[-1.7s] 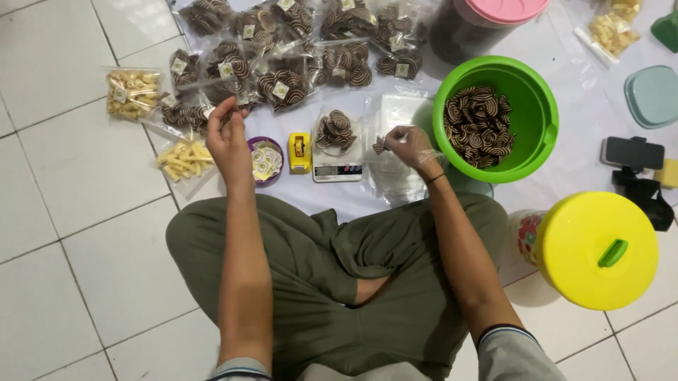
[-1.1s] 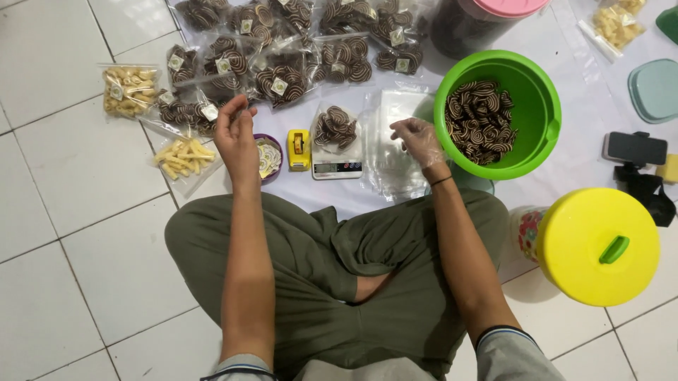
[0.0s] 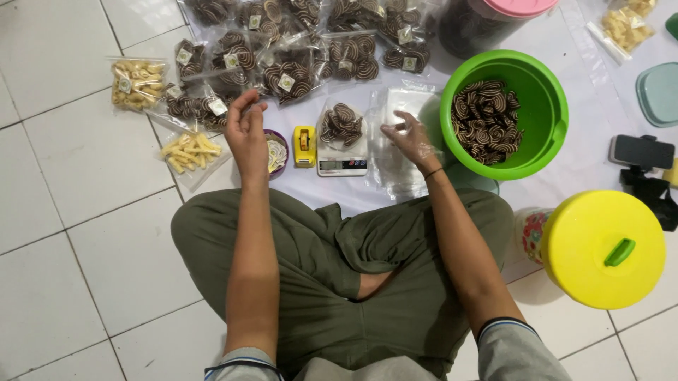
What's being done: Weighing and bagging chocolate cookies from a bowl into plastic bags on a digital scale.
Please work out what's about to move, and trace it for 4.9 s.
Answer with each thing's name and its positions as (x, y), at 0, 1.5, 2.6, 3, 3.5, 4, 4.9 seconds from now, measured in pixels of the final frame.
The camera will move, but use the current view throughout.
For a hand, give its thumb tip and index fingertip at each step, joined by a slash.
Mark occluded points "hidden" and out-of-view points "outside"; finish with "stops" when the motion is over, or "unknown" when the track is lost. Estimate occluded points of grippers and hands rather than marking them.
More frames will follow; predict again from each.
striped chocolate cookie piece: hidden hidden hidden hidden hidden (361, 123) (397, 121)
left hand: (258, 107)/(255, 91) (323, 137)/(328, 114) (315, 135)/(318, 113) (319, 139)/(319, 115) (337, 153)/(338, 116) (333, 151)/(340, 115) (324, 148)/(331, 109)
right hand: (380, 128)/(393, 112) (389, 110)/(391, 98) (413, 104)/(411, 91) (415, 112)/(410, 94) (376, 135)/(372, 125) (367, 134)/(362, 122) (404, 125)/(403, 120)

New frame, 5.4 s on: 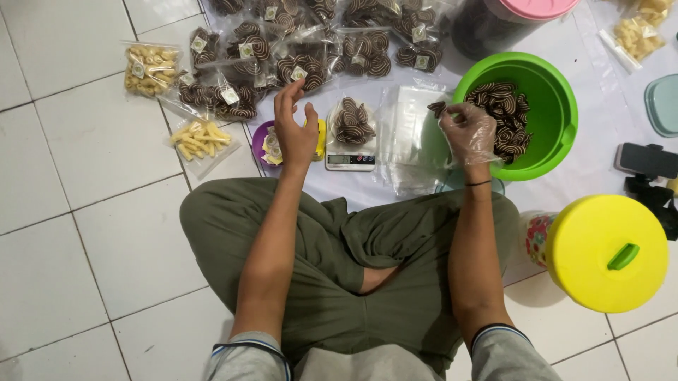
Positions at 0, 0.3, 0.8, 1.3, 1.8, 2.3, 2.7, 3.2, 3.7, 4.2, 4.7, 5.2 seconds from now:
clear plastic bag of striped chocolate cookies: (353, 122) (353, 122) (353, 122) (353, 122) (353, 122) (380, 125) (376, 125) (375, 132) (382, 127) (405, 128) (383, 140) (374, 151)
striped chocolate cookie piece: (436, 108) (445, 105) (466, 105) hidden hidden hidden hidden hidden hidden hidden hidden hidden
small paper label: hidden hidden hidden hidden hidden hidden (271, 120) (361, 127) hidden hidden hidden hidden
left hand: (308, 106)/(304, 80) (309, 106)/(304, 80) (312, 108)/(307, 83) (274, 103)/(274, 88) (275, 150)/(274, 141) (264, 140)/(262, 138) (273, 120)/(266, 121) (356, 134)/(361, 120) (378, 111)/(383, 110) (416, 114)/(402, 99) (358, 160)/(364, 159) (370, 167)/(368, 158)
right hand: (444, 112)/(447, 110) (451, 113)/(455, 109) (472, 108)/(473, 108) (426, 112)/(423, 97) (385, 109)/(387, 107) (397, 97)/(400, 98) (399, 87)/(401, 101) (380, 103)/(391, 112) (433, 60)/(423, 68) (434, 110)/(408, 100) (390, 134)/(381, 118) (362, 169)/(378, 119)

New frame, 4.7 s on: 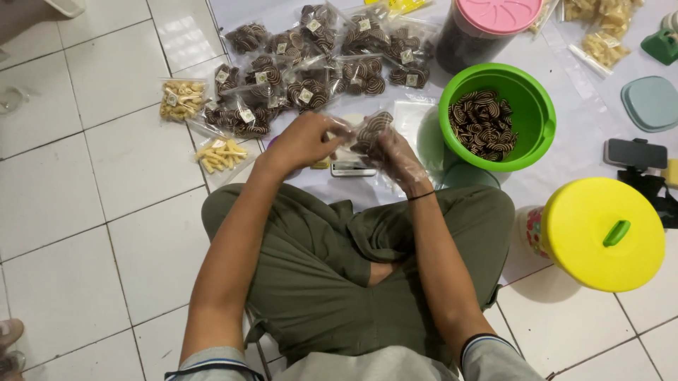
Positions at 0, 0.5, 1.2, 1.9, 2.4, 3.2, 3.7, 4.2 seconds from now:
clear plastic bag of striped chocolate cookies: (370, 135) (363, 147) (361, 147) (358, 145) (357, 139) (372, 116) (343, 111) (350, 135)
small paper label: hidden hidden hidden (356, 159) (365, 140) hidden hidden hidden
left hand: (346, 147)/(352, 148) (358, 156)/(357, 151) (356, 154)/(351, 148) (362, 153)/(353, 150) (355, 129)/(356, 122) (315, 83)/(296, 60) (361, 127)/(332, 94) (359, 146)/(346, 119)
right hand: (375, 129)/(368, 122) (352, 160)/(365, 121) (367, 143)/(368, 124) (382, 126)/(361, 120) (378, 137)/(373, 127) (391, 118)/(372, 102) (376, 125)/(375, 120) (365, 139)/(369, 127)

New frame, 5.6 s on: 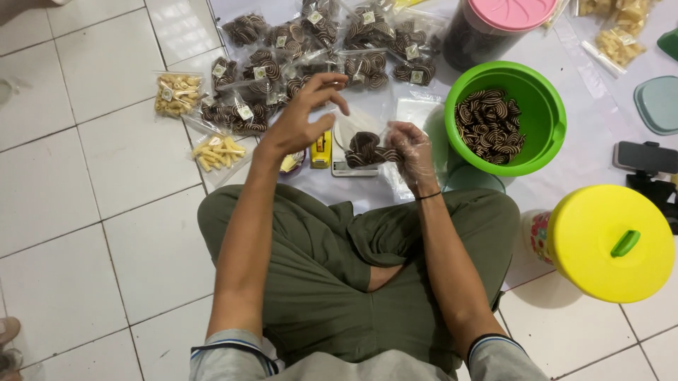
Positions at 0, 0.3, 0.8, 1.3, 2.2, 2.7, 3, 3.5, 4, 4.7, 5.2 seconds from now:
clear plastic bag of striped chocolate cookies: (367, 145) (366, 147) (374, 129) (364, 145) (363, 158) (362, 167) (358, 167) (363, 168) (362, 167) (359, 170) (357, 171)
left hand: (336, 118)/(348, 114) (381, 118)/(367, 123) (356, 113)/(322, 44) (357, 129)/(358, 130) (352, 125)/(354, 126) (345, 138)/(347, 137) (343, 133)/(343, 135) (343, 137)/(345, 137) (347, 140)/(347, 138) (343, 142)/(346, 136) (350, 138)/(348, 139)
right hand: (391, 133)/(395, 126) (383, 142)/(384, 127) (402, 131)/(400, 124) (398, 127)/(399, 105) (387, 124)/(380, 119) (378, 134)/(376, 131) (383, 135)/(377, 131) (388, 135)/(378, 129) (382, 134)/(382, 129) (377, 137)/(376, 134) (375, 139)/(370, 129)

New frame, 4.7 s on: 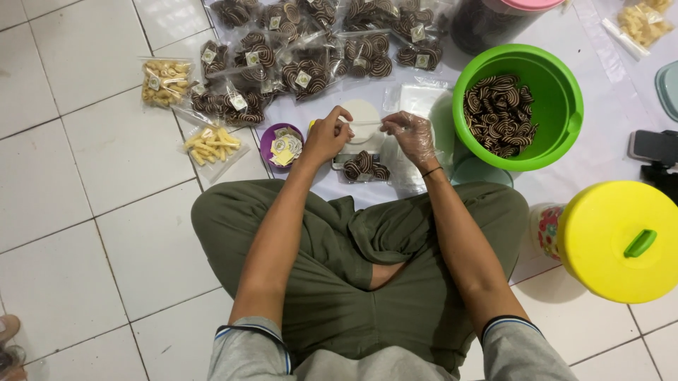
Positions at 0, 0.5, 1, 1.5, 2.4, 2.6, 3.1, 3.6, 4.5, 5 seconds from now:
left hand: (346, 129)/(350, 122) (354, 124)/(352, 125) (356, 128)/(357, 123) (356, 127)/(361, 123) (348, 131)/(352, 126) (346, 129)/(351, 127) (353, 129)/(357, 118) (361, 133)/(362, 129) (350, 133)/(351, 128) (344, 135)/(350, 135)
right hand: (383, 124)/(381, 120) (380, 125)/(375, 115) (374, 127)/(374, 115) (376, 127)/(379, 120) (387, 127)/(387, 126) (388, 127)/(385, 127) (383, 128)/(394, 128) (378, 132)/(381, 128) stops

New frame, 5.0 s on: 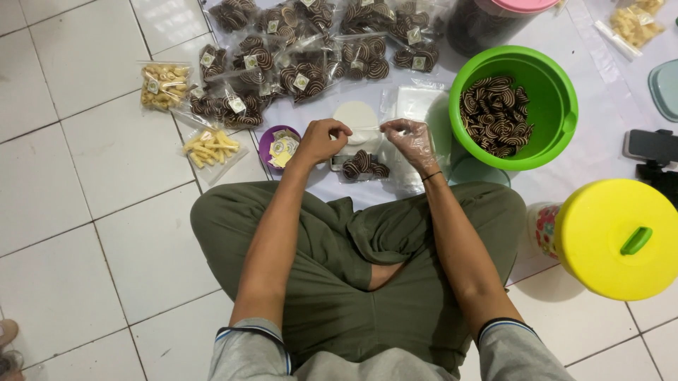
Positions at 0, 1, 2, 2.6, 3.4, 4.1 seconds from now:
left hand: (341, 136)/(348, 135) (344, 139)/(346, 136) (347, 136)/(346, 134) (345, 138)/(345, 133) (345, 135)/(345, 131) (359, 134)/(358, 133)

